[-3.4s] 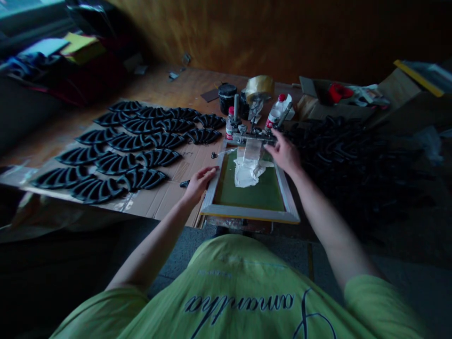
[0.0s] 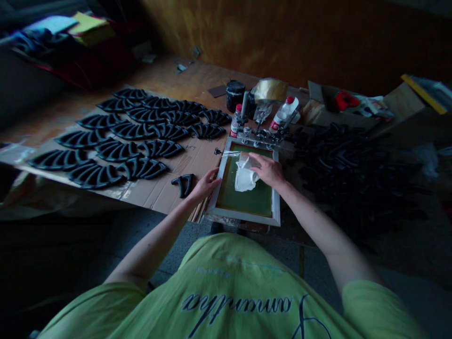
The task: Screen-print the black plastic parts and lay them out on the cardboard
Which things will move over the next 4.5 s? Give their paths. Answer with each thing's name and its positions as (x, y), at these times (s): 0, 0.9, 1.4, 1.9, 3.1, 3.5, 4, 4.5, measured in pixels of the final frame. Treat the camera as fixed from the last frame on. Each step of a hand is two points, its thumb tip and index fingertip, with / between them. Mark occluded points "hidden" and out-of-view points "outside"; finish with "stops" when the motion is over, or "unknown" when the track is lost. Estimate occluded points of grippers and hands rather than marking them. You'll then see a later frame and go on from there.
hinged printing screen frame: hidden (282, 119) (282, 119) (282, 119) (247, 181) (246, 182) (247, 182) (273, 138)
ink squeegee: (250, 163) hidden hidden hidden (255, 161) (248, 191) (251, 181) hidden
black plastic part: hidden (238, 186) (211, 186) (178, 185) stops
black plastic part: hidden hidden (322, 197) (270, 182) hidden hidden hidden (170, 188)
right hand: (253, 169)/(251, 158) (240, 191)/(239, 190) (320, 193)/(325, 193) (281, 187)/(276, 178) (259, 165)/(262, 152) (253, 190)/(248, 192) (248, 185)/(246, 181) unknown

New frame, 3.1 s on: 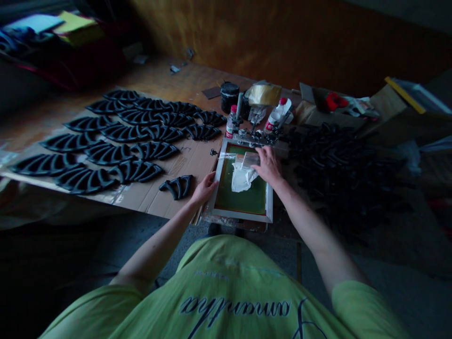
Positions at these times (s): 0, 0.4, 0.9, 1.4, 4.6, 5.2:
hinged printing screen frame: (244, 181) (242, 181) (244, 182) (268, 137) (245, 182) (284, 124)
ink squeegee: (251, 161) (245, 191) (248, 181) hidden (251, 157) hidden
left hand: (219, 181)/(216, 174) (219, 181)/(217, 175) (219, 181)/(217, 175) (209, 122)/(220, 127) (218, 179)/(215, 171) (231, 157)/(234, 161)
right hand: (255, 164)/(257, 151) (250, 190)/(245, 192) (244, 184)/(243, 181) unknown

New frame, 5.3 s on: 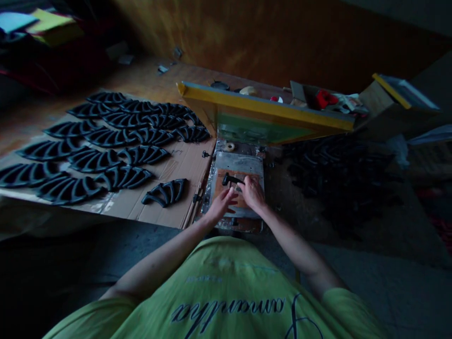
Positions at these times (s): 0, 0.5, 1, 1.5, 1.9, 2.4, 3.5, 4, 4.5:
hinged printing screen frame: (260, 117) (260, 117) (260, 117) (260, 117) (260, 117) (260, 117) (260, 117) (258, 145) (238, 183)
ink squeegee: hidden hidden hidden hidden hidden hidden hidden (251, 124) (239, 165)
black plastic part: (181, 188) (181, 188) (181, 188) (180, 185) (188, 145) (200, 147) (202, 151) stops
black plastic part: (174, 190) (174, 190) (174, 190) (172, 187) (181, 146) (193, 145) (195, 148) (196, 149) (197, 151)
black plastic part: (166, 192) (166, 192) (166, 192) (158, 187) (167, 142) (180, 139) hidden hidden (190, 150)
black plastic part: (155, 196) (155, 196) (155, 196) (152, 192) (163, 145) (176, 141) hidden hidden (182, 149)
black plastic part: (232, 180) (146, 204) (147, 204) (143, 203) (157, 150) (170, 145) hidden hidden (173, 149)
black plastic part: hidden (294, 171) (294, 172) (261, 177) (257, 180) (255, 182) (238, 184) (238, 184) hidden
left hand: (232, 182)/(234, 188) (156, 198)/(162, 204) (159, 201)/(150, 206) (182, 194)/(172, 192) (189, 159)/(181, 152) (198, 157)/(194, 151) (196, 151)/(194, 145) (192, 124)/(210, 135) (212, 182)/(208, 174)
right hand: (237, 186)/(238, 187) (292, 171)/(291, 167) (294, 166)/(298, 165) (262, 177)/(265, 174) (259, 180)/(262, 179) (258, 182)/(262, 182) (241, 183)/(238, 184) (236, 201)/(233, 195) (241, 170)/(240, 162)

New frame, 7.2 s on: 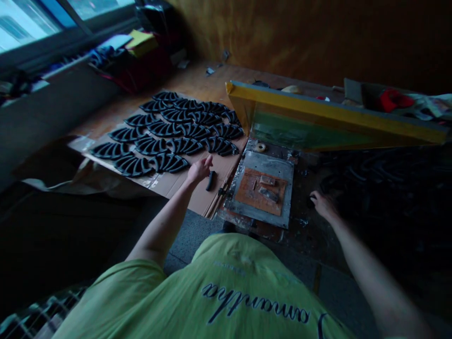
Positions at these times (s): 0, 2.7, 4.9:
hinged printing screen frame: (318, 124) hidden (286, 159)
ink squeegee: hidden (268, 163) (282, 133)
right hand: (313, 199)/(309, 197) (269, 168)/(270, 155) (270, 187)/(266, 183)

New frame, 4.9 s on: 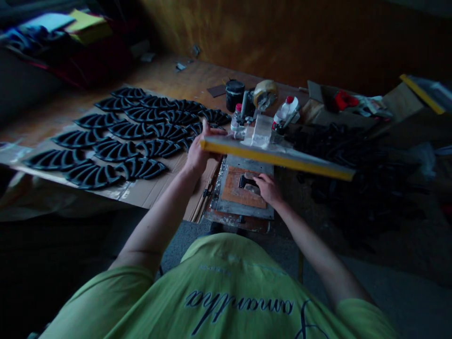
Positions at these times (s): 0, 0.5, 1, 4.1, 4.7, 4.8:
hinged printing screen frame: (267, 155) hidden hidden (247, 182) stops
ink squeegee: (263, 130) (248, 165) (247, 181) (247, 165) (247, 185) (248, 190)
black plastic part: (248, 182) hidden hidden (178, 183) stops
right hand: (255, 183)/(250, 179) (249, 172)/(250, 167) (251, 186)/(248, 186) (250, 172)/(249, 168) (252, 188)/(246, 187) (251, 190)/(246, 189)

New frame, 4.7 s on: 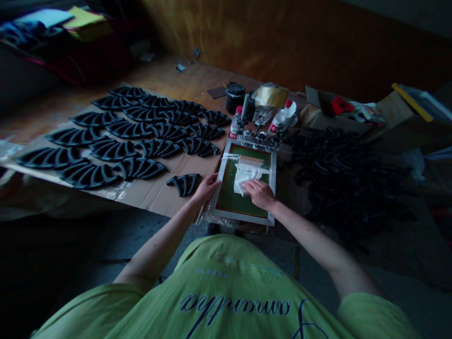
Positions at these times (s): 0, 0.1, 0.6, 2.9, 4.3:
hinged printing screen frame: (245, 183) (245, 183) (256, 172) (246, 182) (275, 145)
ink squeegee: (246, 186) (247, 191) (260, 143) (254, 163) (265, 124)
left hand: (221, 182)/(219, 175) (221, 182)/(219, 175) (218, 153)/(222, 156) (221, 183)/(218, 175) (213, 124)/(227, 129)
right hand: (251, 189)/(246, 189) (250, 191)/(245, 190) (285, 147)/(287, 141) (265, 166)/(269, 154) (273, 167)/(275, 168)

